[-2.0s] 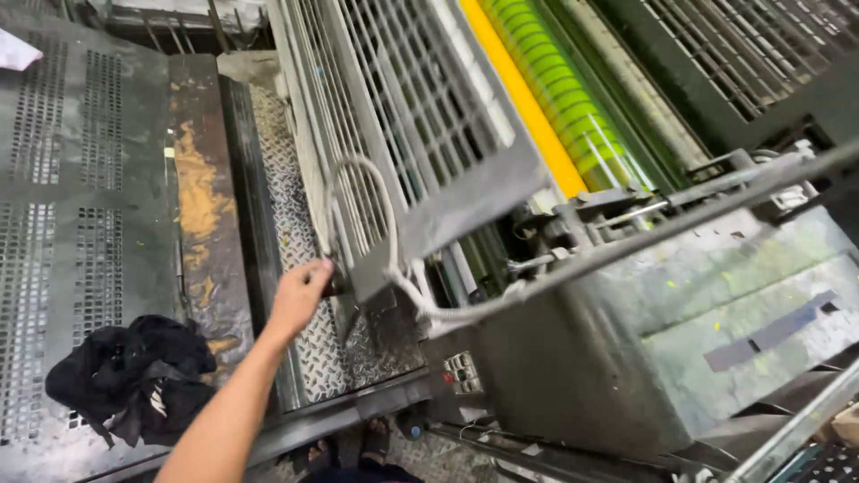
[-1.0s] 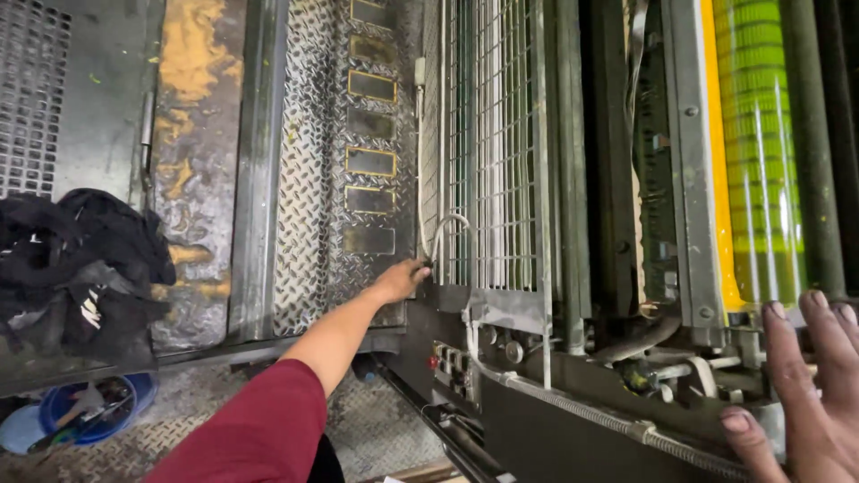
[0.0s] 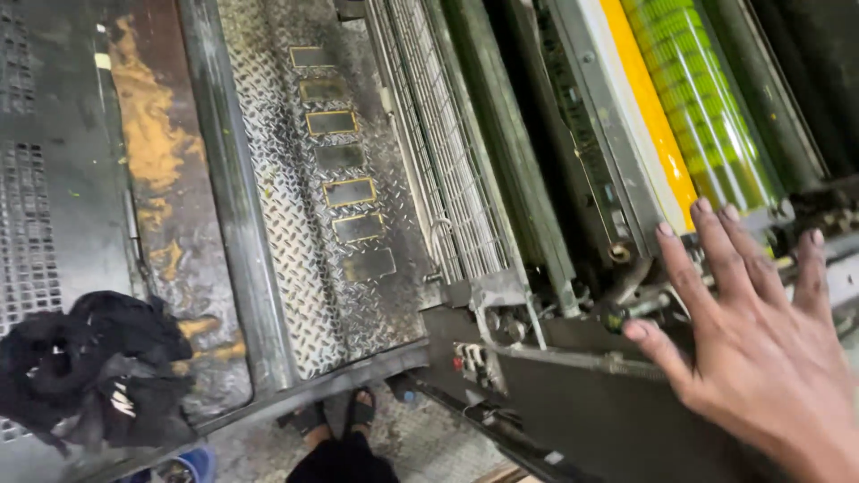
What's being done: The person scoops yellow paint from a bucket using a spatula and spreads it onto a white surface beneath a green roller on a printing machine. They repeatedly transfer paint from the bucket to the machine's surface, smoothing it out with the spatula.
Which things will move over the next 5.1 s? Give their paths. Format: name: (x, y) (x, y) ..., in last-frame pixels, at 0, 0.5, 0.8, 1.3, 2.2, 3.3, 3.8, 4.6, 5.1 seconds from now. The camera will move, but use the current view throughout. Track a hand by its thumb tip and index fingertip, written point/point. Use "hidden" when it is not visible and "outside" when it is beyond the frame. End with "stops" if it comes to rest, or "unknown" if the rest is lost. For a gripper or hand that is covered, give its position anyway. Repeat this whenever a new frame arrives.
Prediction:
left hand: (410, 450)/(405, 435) outside (335, 455)/(352, 447) (340, 254)/(334, 246) (319, 123)/(296, 155) outside outside outside outside
right hand: (635, 326)/(674, 224) (655, 355)/(696, 245) (671, 359)/(709, 247) (669, 332)/(686, 241) (778, 253)/(808, 139) outside outside outside outside

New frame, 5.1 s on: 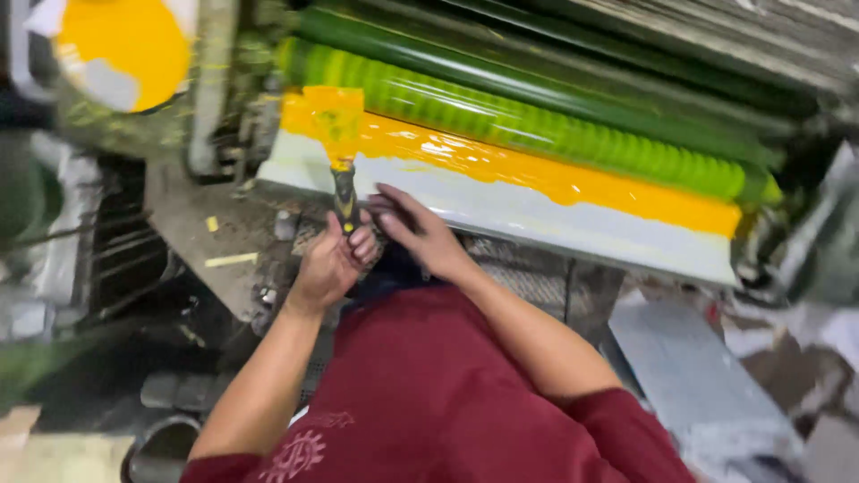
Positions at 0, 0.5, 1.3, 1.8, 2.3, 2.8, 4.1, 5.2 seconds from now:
black-handled spatula with yellow-coated blade: (340, 150) (675, 219) (753, 229) (704, 200) (736, 216) (696, 204) (452, 142) (290, 103)
left hand: (325, 214)/(360, 218) (467, 236)/(481, 243) (434, 244)/(439, 245) (424, 235)/(427, 232) (383, 250)/(386, 248) (344, 274)/(346, 269) (227, 259)/(231, 254) (220, 263)/(226, 262)
right hand: (387, 222)/(382, 189) (675, 252)/(683, 240) (763, 244)/(773, 234) (732, 193)/(729, 188) (754, 233)/(759, 221) (712, 214)/(715, 204) (457, 147)/(471, 147) (294, 89)/(319, 79)

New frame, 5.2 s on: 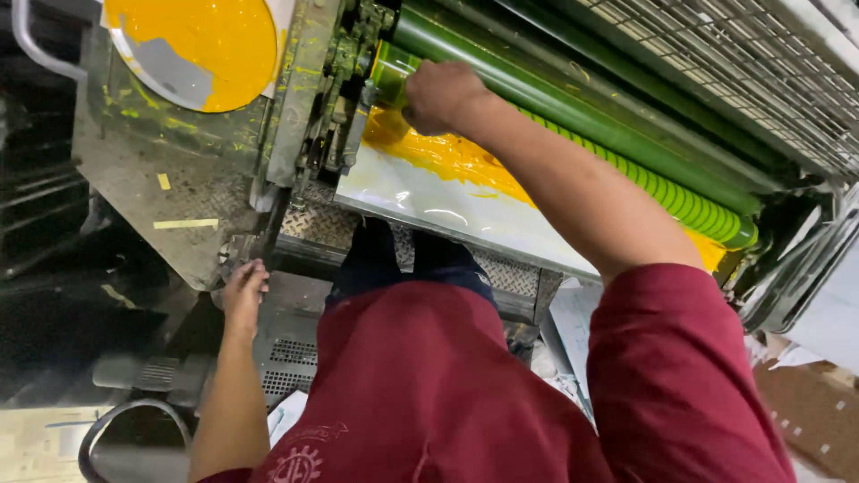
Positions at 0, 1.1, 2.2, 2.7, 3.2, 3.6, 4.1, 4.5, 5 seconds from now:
black-handled spatula with yellow-coated blade: (399, 123) (530, 163) (707, 263) (734, 277) (726, 274) (710, 268) (688, 251) (665, 242) (638, 228)
left hand: (258, 265)/(259, 262) (278, 276)/(275, 270) (300, 212)/(321, 207) (319, 195)/(329, 193) (314, 207)/(317, 206) (327, 201)/(313, 209) (343, 206)/(348, 204) (336, 208)/(335, 208) (341, 211)/(340, 214)
right hand: (411, 113)/(434, 103) (546, 164)/(555, 155) (725, 279)/(730, 269) (745, 290)/(752, 279) (736, 287)/(741, 275) (721, 281)/(724, 269) (701, 265)/(700, 252) (683, 254)/(679, 240) (655, 239)/(650, 225)

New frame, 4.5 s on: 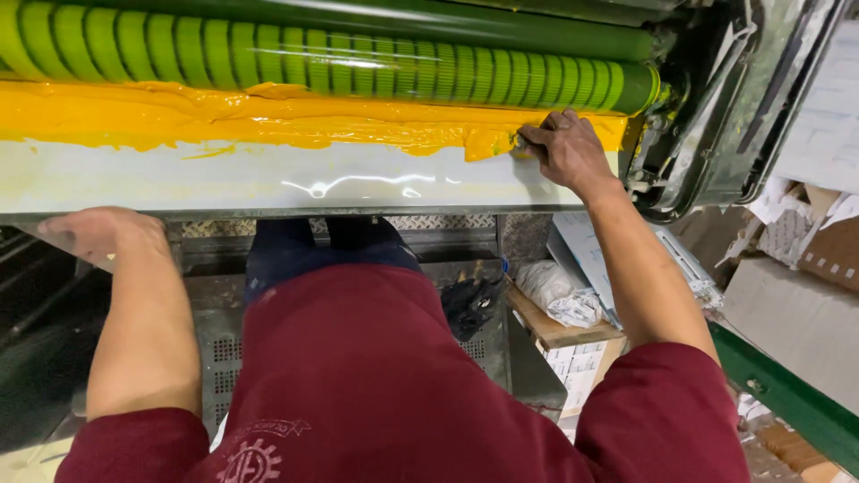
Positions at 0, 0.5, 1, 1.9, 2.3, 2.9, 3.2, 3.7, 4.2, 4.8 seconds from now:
black-handled spatula with yellow-coated blade: (506, 141) (452, 135) (398, 133) (120, 132) outside outside outside outside outside (289, 154)
left hand: (41, 227)/(82, 221) (45, 229)/(87, 226) (47, 229)/(78, 233) outside outside outside outside outside outside outside
right hand: (532, 151)/(524, 133) (477, 143)/(466, 125) (430, 137)/(411, 119) (151, 149)/(140, 118) outside outside outside outside outside (301, 162)/(315, 144)

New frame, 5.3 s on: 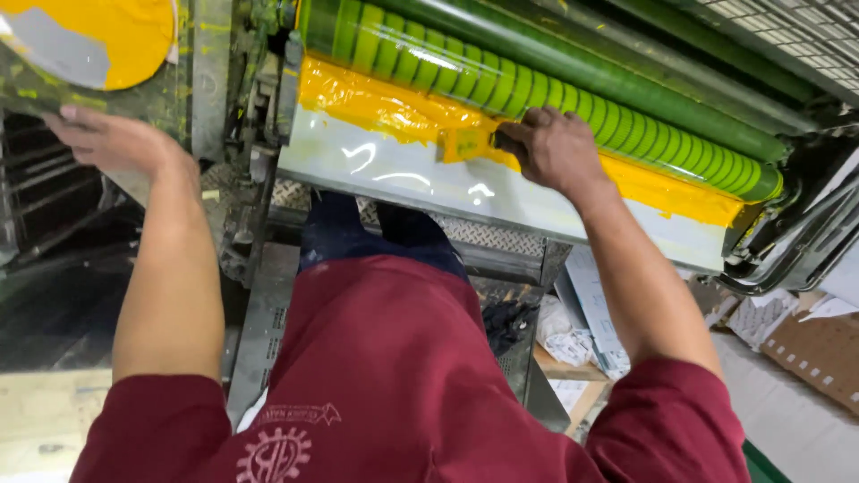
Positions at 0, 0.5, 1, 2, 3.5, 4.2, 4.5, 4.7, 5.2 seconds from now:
black-handled spatula with yellow-coated blade: (481, 141) (462, 120) (430, 112) (323, 47) outside (453, 112) (510, 125) (553, 141) (640, 148)
left hand: (59, 111)/(40, 109) (65, 107)/(44, 110) (61, 105)/(40, 105) (82, 102)/(78, 97) (39, 63)/(94, 72) (84, 127)/(92, 111) (107, 135)/(121, 128) (105, 150)/(124, 134) (191, 239)/(208, 221)
right hand: (506, 144)/(506, 126) (482, 126)/(479, 105) (451, 118)/(446, 96) (359, 61)/(354, 37) outside (465, 106)/(483, 97) (518, 121)/(541, 104) (559, 135)/(586, 117) (650, 151)/(665, 130)

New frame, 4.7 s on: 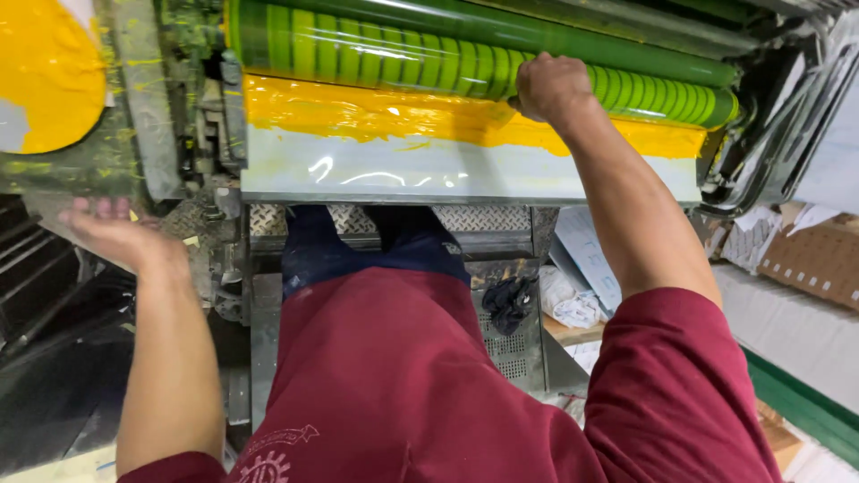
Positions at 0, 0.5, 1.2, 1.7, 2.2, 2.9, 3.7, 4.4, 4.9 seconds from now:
black-handled spatula with yellow-coated blade: (507, 110) (593, 99) (663, 144) (559, 140) (532, 141) (519, 127) (524, 132) (488, 133) (478, 136)
left hand: (63, 216)/(80, 196) (173, 288)/(188, 266) (258, 268)/(279, 259) (285, 253)/(299, 247) (286, 292)/(297, 288) (281, 285)/(288, 278) (290, 275)/(301, 269) (299, 273)/(311, 267) (294, 292)/(306, 283)
right hand: (512, 102)/(534, 79) (603, 100)/(613, 77) (673, 155)/(678, 139) (583, 145)/(575, 129) (551, 146)/(544, 132) (541, 129)/(528, 115) (539, 133)/(529, 119) (511, 139)/(501, 125) (503, 143)/(493, 130)

